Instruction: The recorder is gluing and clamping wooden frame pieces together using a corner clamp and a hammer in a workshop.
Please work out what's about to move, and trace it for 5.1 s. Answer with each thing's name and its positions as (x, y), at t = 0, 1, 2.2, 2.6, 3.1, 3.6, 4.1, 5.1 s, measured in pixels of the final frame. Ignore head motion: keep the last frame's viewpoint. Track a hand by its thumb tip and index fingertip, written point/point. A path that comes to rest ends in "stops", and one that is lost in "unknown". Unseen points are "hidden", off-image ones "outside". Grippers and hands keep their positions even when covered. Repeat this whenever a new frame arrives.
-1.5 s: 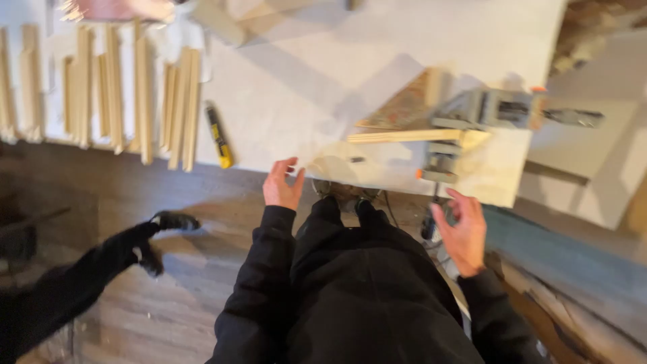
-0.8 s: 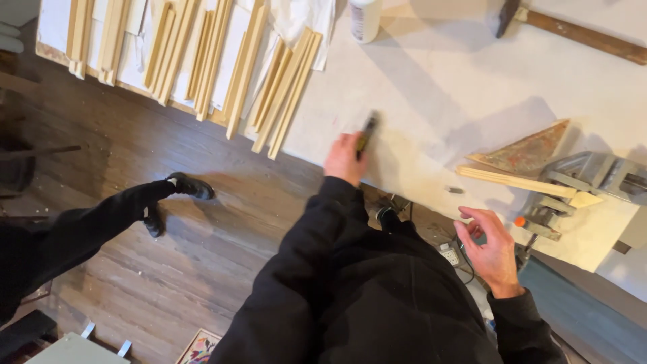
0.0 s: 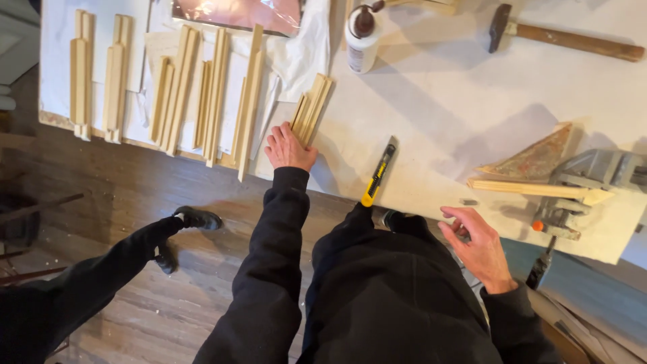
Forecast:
short wooden frame strip: hidden (334, 110) (449, 160) (446, 159) (437, 164) (486, 205) (478, 185) (463, 200)
long wooden frame strip: hidden (368, 128) (368, 128) (370, 117) (354, 122) (434, 166) (506, 219) (491, 250)
short wooden frame strip: hidden (340, 133) (361, 121) (356, 122) (353, 142) stops
long wooden frame strip: (309, 131) (374, 150) stops
left hand: (307, 150)/(287, 127) (330, 132)/(326, 123) (341, 131)/(340, 123) (361, 144)/(357, 134) (338, 141)/(336, 136) (386, 172)/(379, 166) (426, 202)/(439, 178) (448, 214)/(460, 186)
right hand: (443, 227)/(446, 210) (447, 220)/(446, 201) (464, 207)/(465, 195) (465, 205)/(467, 192) (466, 203)/(467, 191) (521, 183)/(515, 175) (494, 173)/(498, 161) (482, 184)/(485, 172)

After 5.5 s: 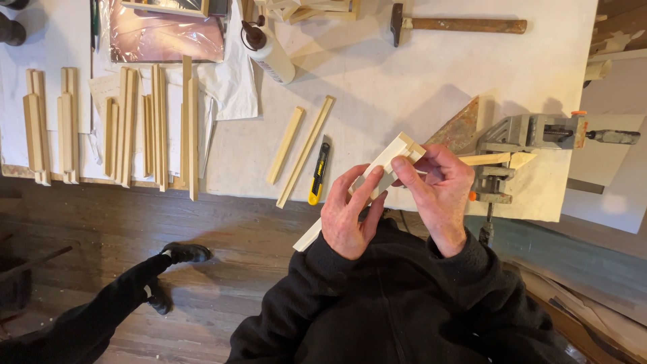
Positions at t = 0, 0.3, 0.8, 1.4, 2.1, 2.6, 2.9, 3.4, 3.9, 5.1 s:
white glue bottle: (269, 54) (269, 54) (269, 54) (294, 50) (517, 40) outside (588, 113) (579, 130) (622, 97) (600, 117)
short wooden frame strip: (388, 178) (385, 178) (350, 171) (250, 210) (306, 184) (349, 186) (355, 187) (362, 190) (377, 196) (390, 214)
long wooden frame strip: (354, 190) (351, 190) (321, 187) (240, 238) (282, 214) (312, 210) (316, 206) (320, 205) (332, 206) (338, 214)
left hand: (381, 195)/(378, 167) (380, 195)/(375, 167) (344, 188)/(335, 162) (260, 222)/(240, 201) (308, 201)/(297, 176) (344, 204)/(343, 176) (349, 201)/(349, 175) (354, 203)/(359, 175) (365, 215)/(371, 183) (367, 235)/(385, 198)
right hand: (399, 159)/(404, 149) (396, 160)/(401, 150) (361, 146)/(365, 138) (316, 41)/(280, 54) (488, 44)/(524, 13) outside (560, 109)/(585, 74) (543, 132)/(559, 96) outside/(613, 49) outside/(600, 64)

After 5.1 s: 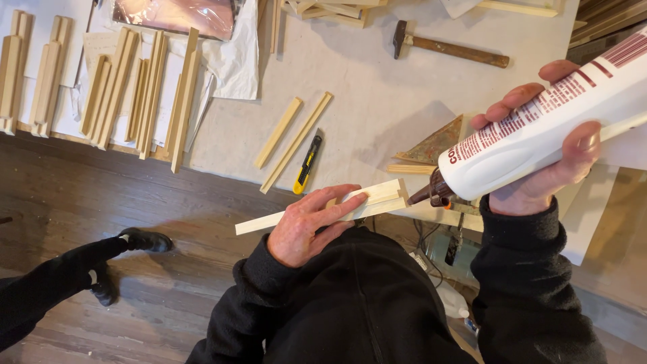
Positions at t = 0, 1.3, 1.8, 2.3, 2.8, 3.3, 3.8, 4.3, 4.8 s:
white glue bottle: (541, 123) (529, 115) (378, 94) (314, 52) (284, 39) stops
short wooden frame strip: (368, 209) (365, 214) (313, 217) (281, 208) (275, 194) (334, 203) (377, 190) stops
long wooden frame strip: (319, 207) (317, 211) (271, 226) (241, 226) (238, 205) (290, 197) (330, 203) (332, 207) (331, 210)
left hand: (345, 228)/(364, 193) (344, 234)/(362, 200) (302, 239)/(308, 203) (274, 230)/(271, 195) (267, 217)/(266, 181) (312, 220)/(331, 187) (357, 207)/(366, 184) (360, 208)/(366, 187) (359, 210)/(365, 190)
right hand: (590, 135)/(543, 91) (575, 117)/(535, 82) (389, 114)/(381, 90) (322, 68)/(317, 60) (287, 99)/(281, 94) (395, 190)/(379, 170) (385, 189)/(390, 169) stops

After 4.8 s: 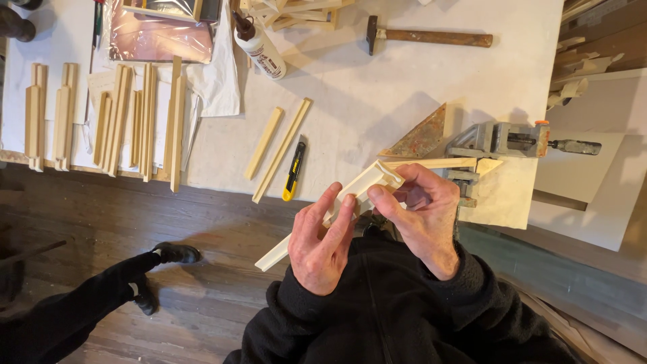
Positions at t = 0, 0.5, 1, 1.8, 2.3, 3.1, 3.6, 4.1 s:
short wooden frame strip: (366, 198) (363, 215) (376, 221) (382, 227) (383, 228) (382, 228) (379, 228) (377, 219)
long wooden frame strip: (320, 215) (321, 217) (330, 222) (333, 225) (333, 225) (333, 224) (333, 224) (328, 220)
left hand: (351, 215)/(352, 195) (346, 235)/(351, 201) (356, 242)/(367, 206) (358, 249)/(372, 211) (358, 250)/(372, 212) (357, 249)/(370, 211) (357, 248)/(370, 211) (357, 240)/(369, 204)
right hand: (376, 189)/(381, 172) (415, 223)/(415, 157) (426, 230)/(410, 185) (462, 233)/(423, 189) (461, 228)/(417, 190) (546, 275)/(442, 215) (515, 257)/(437, 225) (457, 266)/(416, 205)

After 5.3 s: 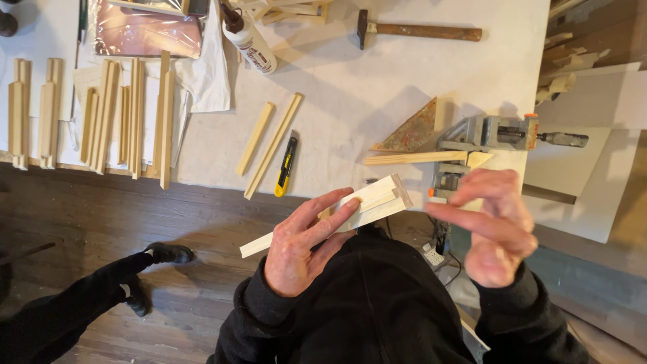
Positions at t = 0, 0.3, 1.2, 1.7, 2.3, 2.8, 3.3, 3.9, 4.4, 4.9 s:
short wooden frame strip: (369, 214) (363, 209) (348, 223) (434, 210) (522, 192) (520, 193) (588, 178) (568, 111) (539, 109) (539, 109)
long wooden frame strip: (318, 216) (313, 217) (285, 224) (331, 211) (401, 211) (405, 210) (484, 187) (534, 104) (526, 87) (514, 83)
wooden-handled hammer: (419, 31) (419, 31) (419, 31) (419, 31) (419, 31) (419, 31) (419, 31) (419, 31) (419, 31) (445, 27)
thin wooden spacer strip: (416, 158) (416, 158) (416, 158) (416, 158) (455, 148) (431, 160) (447, 153) stops
left hand: (347, 237)/(356, 199) (340, 233)/(348, 199) (313, 228)/(319, 199) (363, 220)/(380, 194) (430, 218)/(447, 194) (433, 216)/(453, 191) (513, 220)/(532, 208) (490, 162)/(507, 145) (466, 125)/(473, 109) (400, 53)/(413, 38)
right hand: (482, 244)/(432, 205) (478, 207)/(424, 197) (377, 261)/(376, 238) (425, 241)/(427, 250) (474, 173)/(478, 148) (463, 169)/(460, 146) (488, 179)/(469, 162) (532, 108)/(535, 90) (525, 90)/(539, 73) (510, 86)/(526, 67)

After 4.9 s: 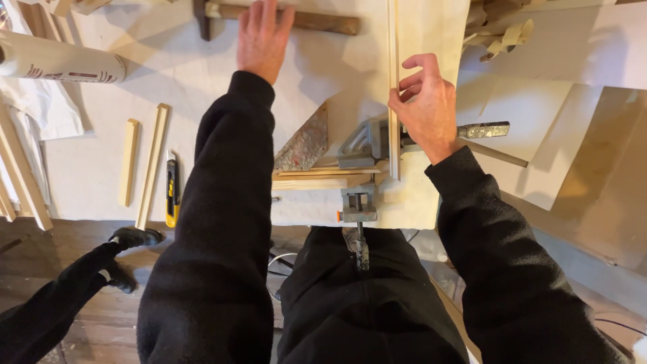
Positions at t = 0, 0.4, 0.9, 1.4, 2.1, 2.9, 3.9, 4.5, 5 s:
short wooden frame strip: (323, 183) (323, 183) (323, 183) (323, 183) (323, 183) (314, 189) (333, 181) (343, 178) (345, 188)
long wooden frame strip: (393, 86) (384, 78) (387, 78) (374, 64) (374, 78) stops
rusty triangular plate: (306, 145) (306, 145) (333, 121) (359, 126) (355, 139) (349, 149) (348, 127) stops
wooden-handled hammer: (277, 18) (175, 35) stops
thin wooden spacer strip: (318, 173) (318, 173) (318, 173) (318, 173) (321, 162) (311, 167) (291, 169) (279, 169) (276, 167)
gray metal corner clamp: (370, 150) (370, 150) (370, 150) (370, 150) (370, 150) (370, 150) (370, 150) (377, 139) (376, 137)
left hand: (274, 29)/(286, 9) (300, 120)/(297, 97) (314, 131)/(318, 104) (343, 138)/(347, 104) (304, 189)/(306, 152) (288, 185)/(301, 164) (329, 189)/(350, 174) (331, 184)/(339, 177) (332, 183)/(337, 177)
right hand: (391, 88)/(408, 64) (385, 76)/(397, 49) (388, 78)/(402, 55) (382, 85)/(390, 59) (370, 137)/(360, 104) (367, 156)/(334, 132) (365, 153)/(348, 129) (332, 249)/(347, 238) (336, 246)/(324, 240)

